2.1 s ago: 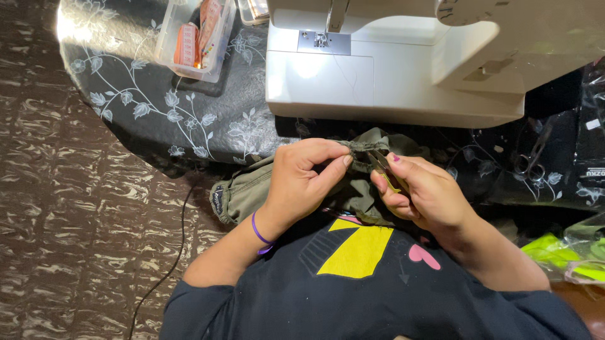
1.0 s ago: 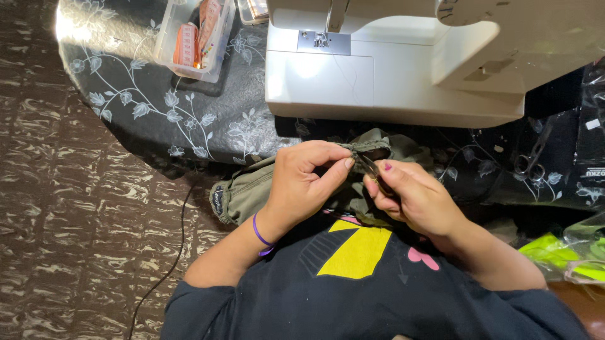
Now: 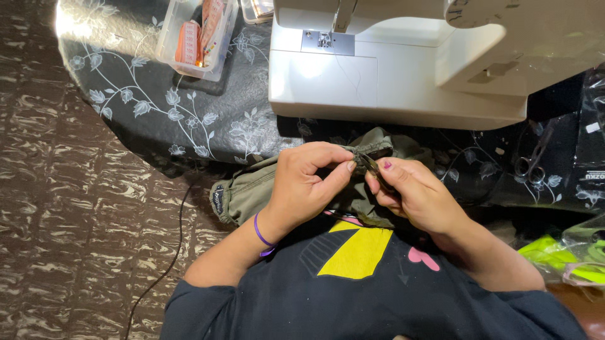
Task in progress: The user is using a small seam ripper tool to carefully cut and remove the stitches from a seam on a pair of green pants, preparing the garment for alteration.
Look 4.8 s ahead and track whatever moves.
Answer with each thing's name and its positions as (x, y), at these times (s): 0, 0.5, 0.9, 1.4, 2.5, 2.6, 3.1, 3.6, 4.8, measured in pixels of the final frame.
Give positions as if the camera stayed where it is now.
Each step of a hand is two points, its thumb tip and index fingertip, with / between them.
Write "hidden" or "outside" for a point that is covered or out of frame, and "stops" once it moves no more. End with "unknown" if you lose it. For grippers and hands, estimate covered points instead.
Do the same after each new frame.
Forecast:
olive green pants: (350, 191) (362, 194) (351, 191) (352, 187) (352, 190) (351, 190) (356, 188) stops
yellow-handled thread snips: (374, 171) (404, 151) (380, 169) (408, 140) (372, 163) (371, 163) (401, 150) (372, 174) (392, 145)
left hand: (351, 162)/(356, 163) (360, 172)/(364, 174) (349, 163)/(353, 165) (343, 162)/(343, 168) (346, 167)/(342, 175) (347, 168)/(344, 176) (348, 169)/(345, 175) (349, 170)/(345, 176) (354, 151)/(358, 145)
right hand: (382, 160)/(370, 192) (411, 142)/(393, 172) (388, 160)/(377, 190) (377, 137)/(378, 138) (375, 157)/(364, 186) (374, 157)/(365, 185) (404, 150)/(388, 169) (372, 165)/(362, 150) (369, 151)/(360, 149)

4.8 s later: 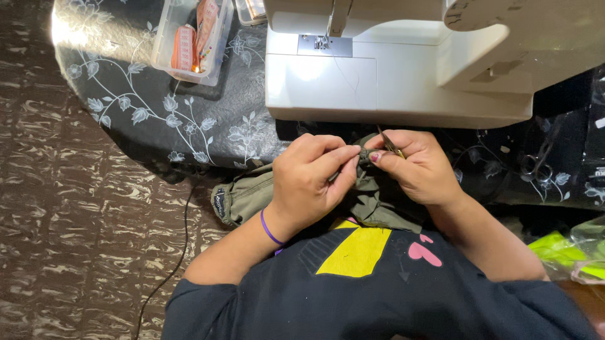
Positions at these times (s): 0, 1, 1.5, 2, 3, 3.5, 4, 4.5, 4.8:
olive green pants: (357, 194) (359, 194) (350, 188) (353, 190) (352, 191) (354, 190) (344, 186) (356, 192) (350, 192)
left hand: (354, 156)/(358, 150) (365, 160)/(365, 155) (343, 158)/(343, 160) (357, 158)/(354, 158) (344, 159)/(349, 147) (355, 154)/(356, 153) (296, 113)/(297, 111) (349, 156)/(351, 150) (341, 153)/(342, 149)

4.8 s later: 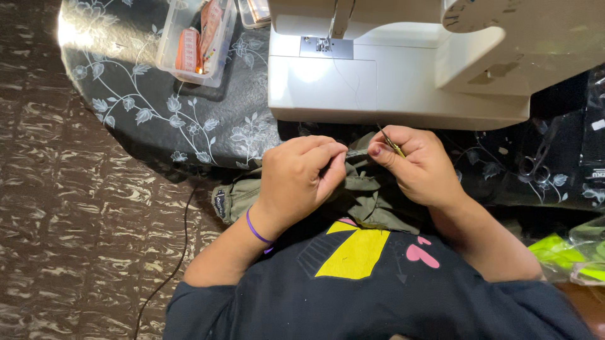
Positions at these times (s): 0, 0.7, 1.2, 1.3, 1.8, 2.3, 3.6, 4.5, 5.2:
yellow-handled thread snips: (393, 145) (392, 144) (391, 144) (392, 143) (391, 142) (387, 163) (377, 169) (385, 177) (374, 174)
left hand: (343, 153)/(344, 150) (349, 158)/(349, 156) (347, 149)/(346, 155) (344, 147)/(347, 153) (344, 148)/(349, 155) (342, 148)/(348, 154) (347, 157)/(349, 162) (341, 157)/(346, 161) (339, 162)/(343, 162)
right hand: (369, 144)/(368, 157) (367, 141)/(369, 155) (363, 160)/(368, 155) (363, 159)/(367, 151) (366, 144)/(363, 143) (368, 165)/(363, 155) (368, 169)/(369, 164) (374, 175)/(375, 170) (376, 172)/(383, 164)

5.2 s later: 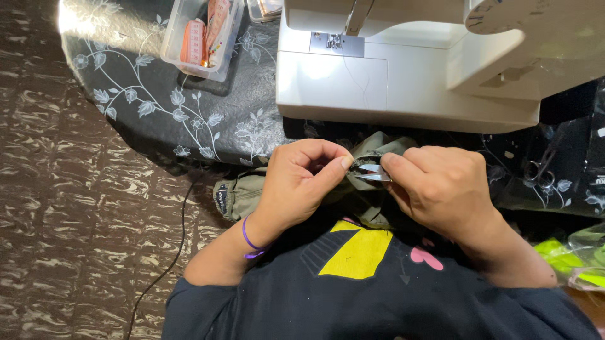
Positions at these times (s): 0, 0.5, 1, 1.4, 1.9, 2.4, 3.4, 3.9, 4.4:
yellow-handled thread snips: (381, 174) (379, 178) (381, 173) (381, 174) (387, 189) (447, 164) (382, 183) (360, 191) (362, 188)
right hand: (384, 172)/(390, 164) (380, 177)/(384, 173) (385, 170)/(393, 170) (383, 174)/(389, 170) (380, 172)/(367, 147) (440, 143)/(427, 130) (385, 156)/(378, 149) (372, 169)/(363, 154) (374, 166)/(369, 158)

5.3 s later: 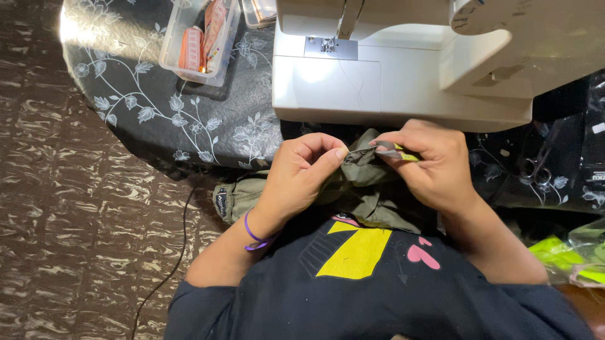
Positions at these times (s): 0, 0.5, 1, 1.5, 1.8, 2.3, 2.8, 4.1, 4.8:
olive green pants: (348, 191) (358, 189) (367, 190) (366, 182) (363, 180) (364, 178) (365, 178) (366, 186) (370, 183)
yellow-handled thread snips: (399, 155) (422, 144) (430, 143) (436, 149) (403, 164) (409, 156) (412, 152) (413, 169) (496, 132)
left hand: (343, 151)/(347, 154) (347, 156)/(350, 160) (374, 159)/(376, 161) (375, 148)/(375, 152) (377, 147)/(376, 148) (376, 146)/(375, 147) (374, 140)/(375, 145) (379, 147)/(380, 152) (374, 149)/(373, 156)
right hand: (378, 147)/(374, 148) (397, 154)/(393, 163) (398, 157)/(393, 165) (430, 165)/(410, 178) (394, 171)/(405, 205) (399, 163)/(403, 195) (403, 163)/(402, 189) (394, 154)/(393, 150) (481, 114)/(470, 99)

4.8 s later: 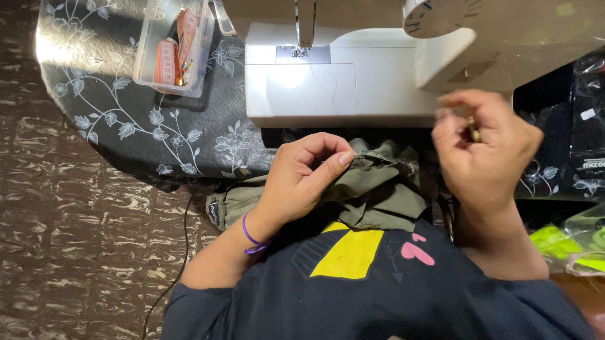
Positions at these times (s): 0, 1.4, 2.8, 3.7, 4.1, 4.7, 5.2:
olive green pants: (348, 191) (351, 194) (349, 201) (351, 196) (363, 204) (366, 191) (364, 191)
yellow-handled thread snips: (473, 131) (453, 143) (405, 169) (438, 177) (413, 178) hidden hidden
left hand: (349, 156)/(350, 163) (356, 163)/(355, 161) (354, 166)/(351, 164) (350, 162)/(346, 160) (379, 165)/(381, 164) (380, 146)/(381, 151) (386, 150)/(388, 147)
right hand: (456, 114)/(444, 99) (422, 128)/(413, 129) (368, 193)/(374, 147) (386, 167)/(396, 147) (383, 164)/(381, 163) (416, 154)/(404, 149) (399, 158)/(389, 160)

